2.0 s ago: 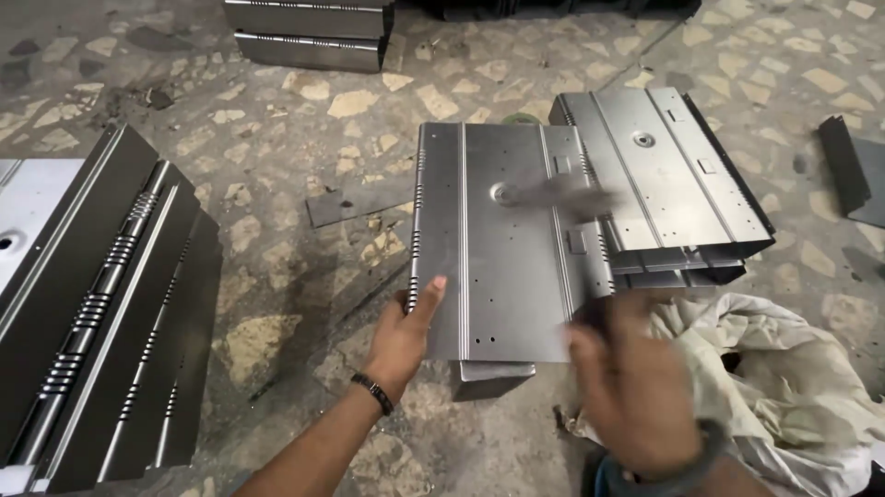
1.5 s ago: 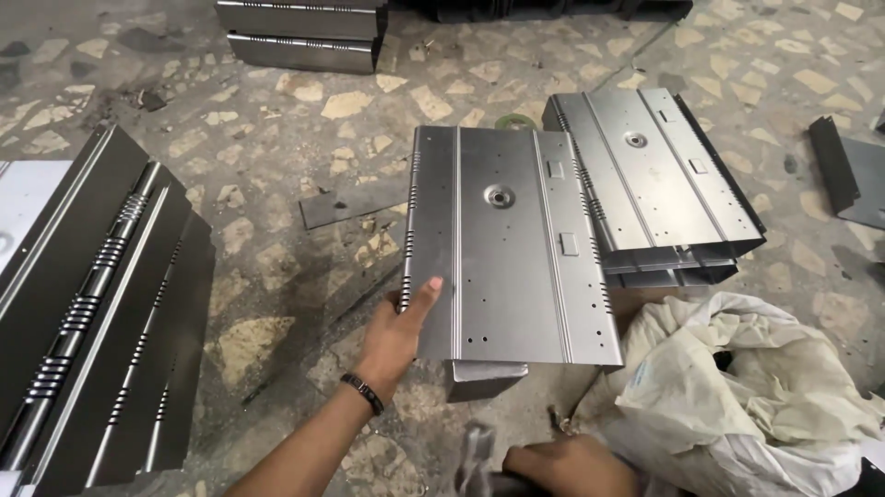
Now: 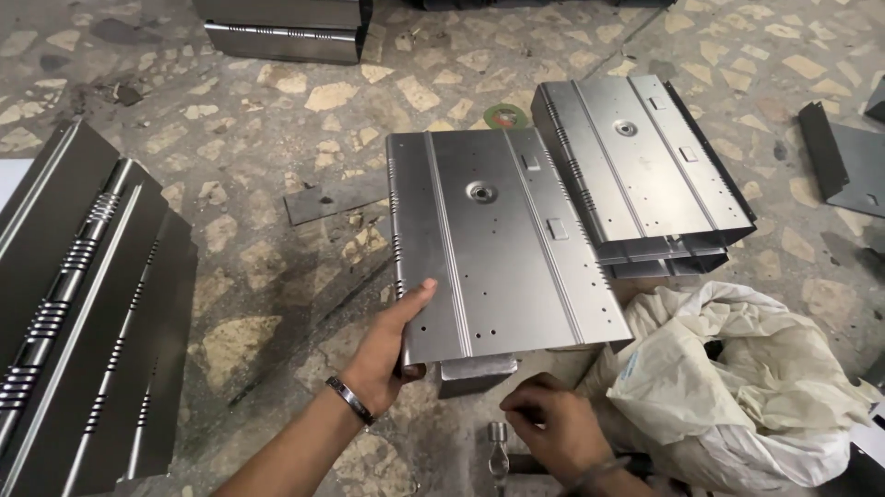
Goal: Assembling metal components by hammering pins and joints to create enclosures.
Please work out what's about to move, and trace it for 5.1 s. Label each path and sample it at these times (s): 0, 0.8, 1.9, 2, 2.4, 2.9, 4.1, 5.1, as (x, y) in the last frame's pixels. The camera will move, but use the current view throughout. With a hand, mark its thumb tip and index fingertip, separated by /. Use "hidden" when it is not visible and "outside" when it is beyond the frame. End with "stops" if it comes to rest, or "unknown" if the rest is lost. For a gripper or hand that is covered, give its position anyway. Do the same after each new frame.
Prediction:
black-handled hammer: (520, 464) (520, 464) (520, 464) (520, 464) (520, 464) (520, 464) (520, 464) (534, 482)
left hand: (430, 285)/(434, 311) (428, 257)/(417, 299) (420, 286)/(428, 309) (419, 289)/(429, 311) (420, 289)/(428, 311) (420, 291)/(429, 313) (421, 288)/(431, 306) (435, 288)/(391, 301)
right hand: (512, 417)/(508, 404) (469, 355)/(456, 343) (560, 298)/(562, 303) (562, 297)/(566, 301) (561, 301)/(570, 309) (563, 301)/(569, 303) (559, 301)/(580, 295) outside/(564, 483)

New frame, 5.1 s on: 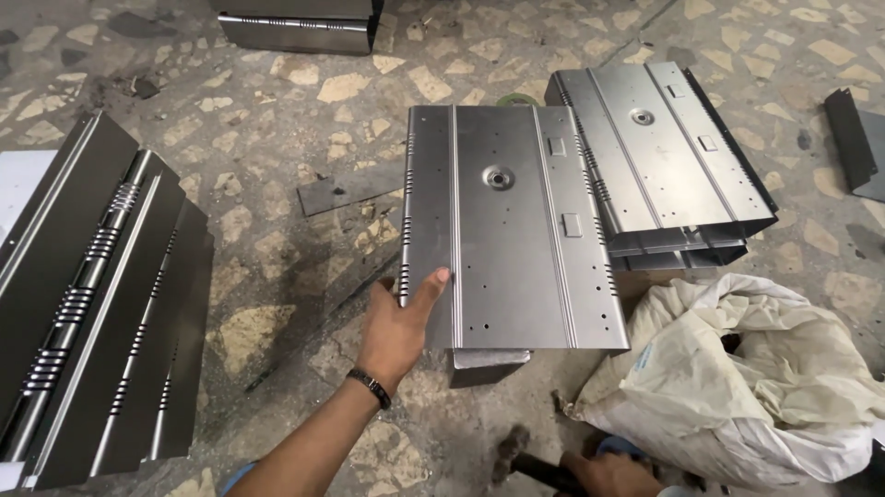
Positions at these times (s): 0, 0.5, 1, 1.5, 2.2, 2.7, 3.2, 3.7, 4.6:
black-handled hammer: (542, 471) (555, 338) (812, 215) (824, 399) (549, 353) (526, 426) (514, 472) (515, 467) (520, 447)
left hand: (444, 276)/(399, 290) (443, 277)/(394, 289) (446, 277)/(402, 289) (444, 273)/(397, 284) (445, 274)/(392, 281) (436, 271)/(405, 289) (442, 274)/(393, 239) (543, 399)/(533, 381) (503, 285)/(543, 308)
right hand: (572, 489)/(571, 473) (566, 403)/(583, 393) (606, 392)/(619, 358) (580, 413)/(595, 393) (575, 414)/(590, 381) (572, 473)/(570, 430) (559, 490)/(555, 479) (540, 485)/(540, 465) (581, 277)/(552, 304)

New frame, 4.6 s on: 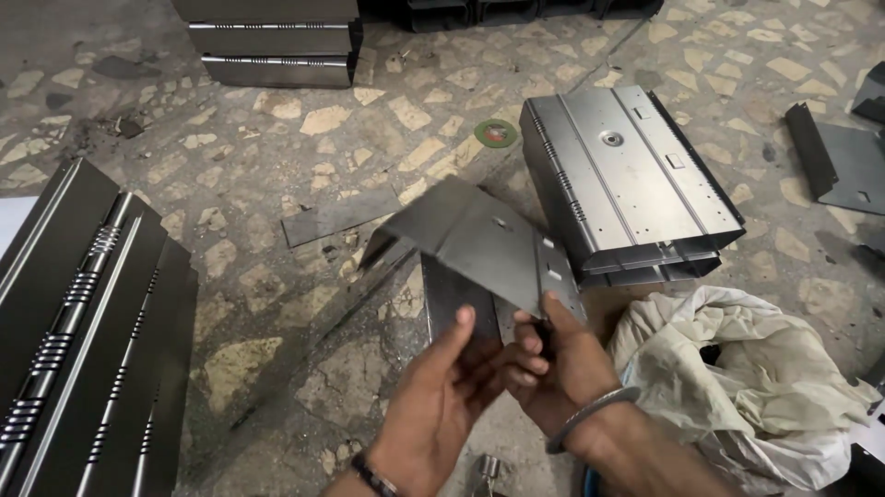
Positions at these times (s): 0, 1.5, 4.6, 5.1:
vented sheet metal enclosure panel: (470, 242) hidden (635, 163) (638, 164)
right hand: (551, 295)/(524, 323) (506, 437)/(492, 476) (597, 210)/(611, 207) (589, 214)/(604, 212)

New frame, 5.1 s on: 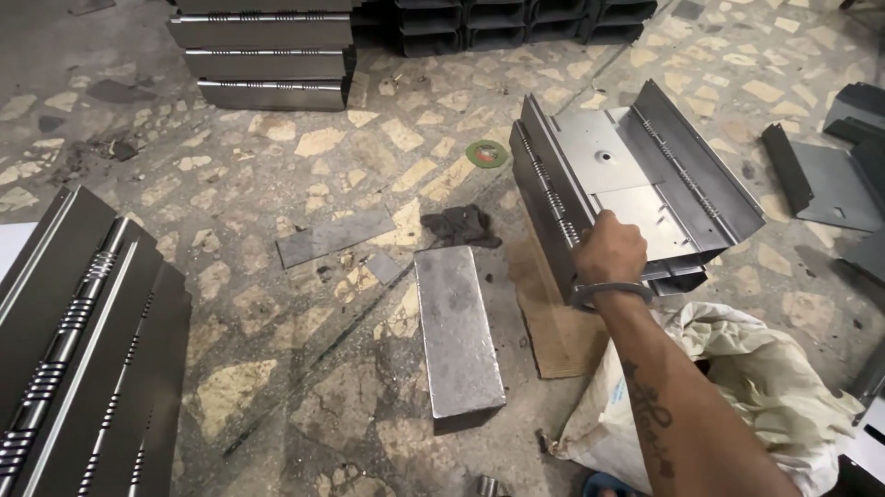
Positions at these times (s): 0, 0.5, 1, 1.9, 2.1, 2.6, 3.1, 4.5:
right hand: (583, 234)/(598, 232) (695, 311)/(705, 319) (676, 369)/(678, 363) (691, 407)/(686, 388) (700, 393)/(692, 384) (548, 328)/(538, 323) (489, 348)/(488, 337) (479, 294)/(473, 288)

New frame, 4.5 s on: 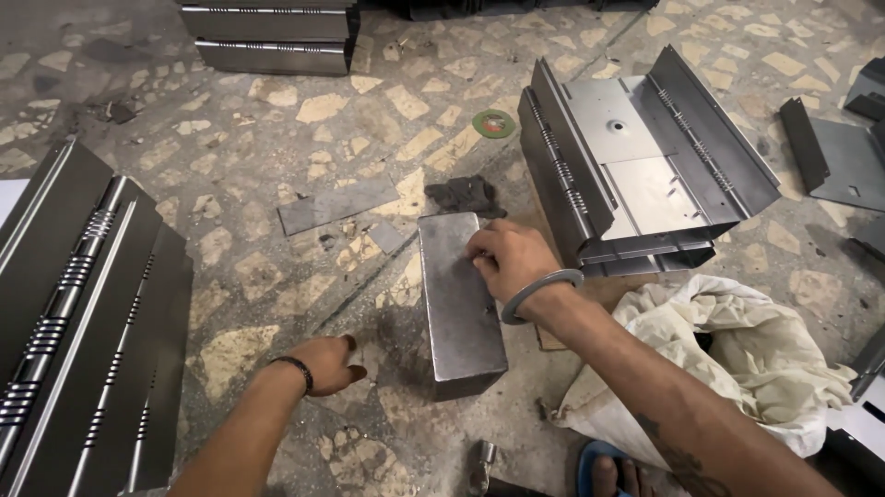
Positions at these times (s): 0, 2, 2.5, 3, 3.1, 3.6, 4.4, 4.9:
vented sheet metal enclosure panel: (28, 228) hidden (193, 228) (444, 224) (446, 202) (379, 151) (390, 198) (391, 197)
right hand: (481, 259)/(475, 253) (529, 271)/(530, 269) (499, 210)/(459, 240) (560, 229)/(530, 246) (563, 199)/(543, 200) (514, 189)/(496, 197) (497, 252)/(485, 232) (495, 251)/(483, 231)

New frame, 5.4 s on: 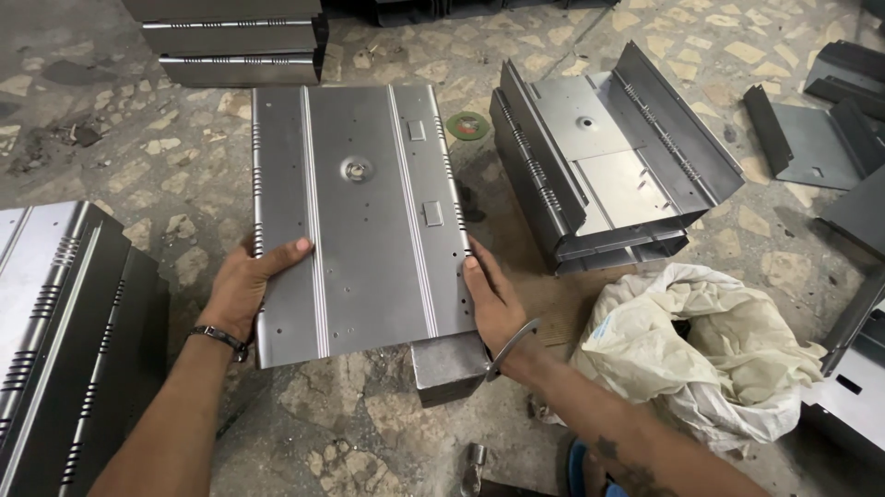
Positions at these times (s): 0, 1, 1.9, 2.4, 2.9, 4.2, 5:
black-handled hammer: (494, 486) (494, 486) (494, 486) (494, 486) (494, 486) (519, 424) (690, 250)
left hand: (304, 246)/(287, 237) (305, 242)/(304, 249) stops
right hand: (469, 260)/(460, 243) (472, 256)/(458, 248) (471, 255)/(457, 248) (472, 254)/(455, 246) (471, 253)/(456, 246) (537, 478)/(536, 445) (569, 353)/(586, 341)

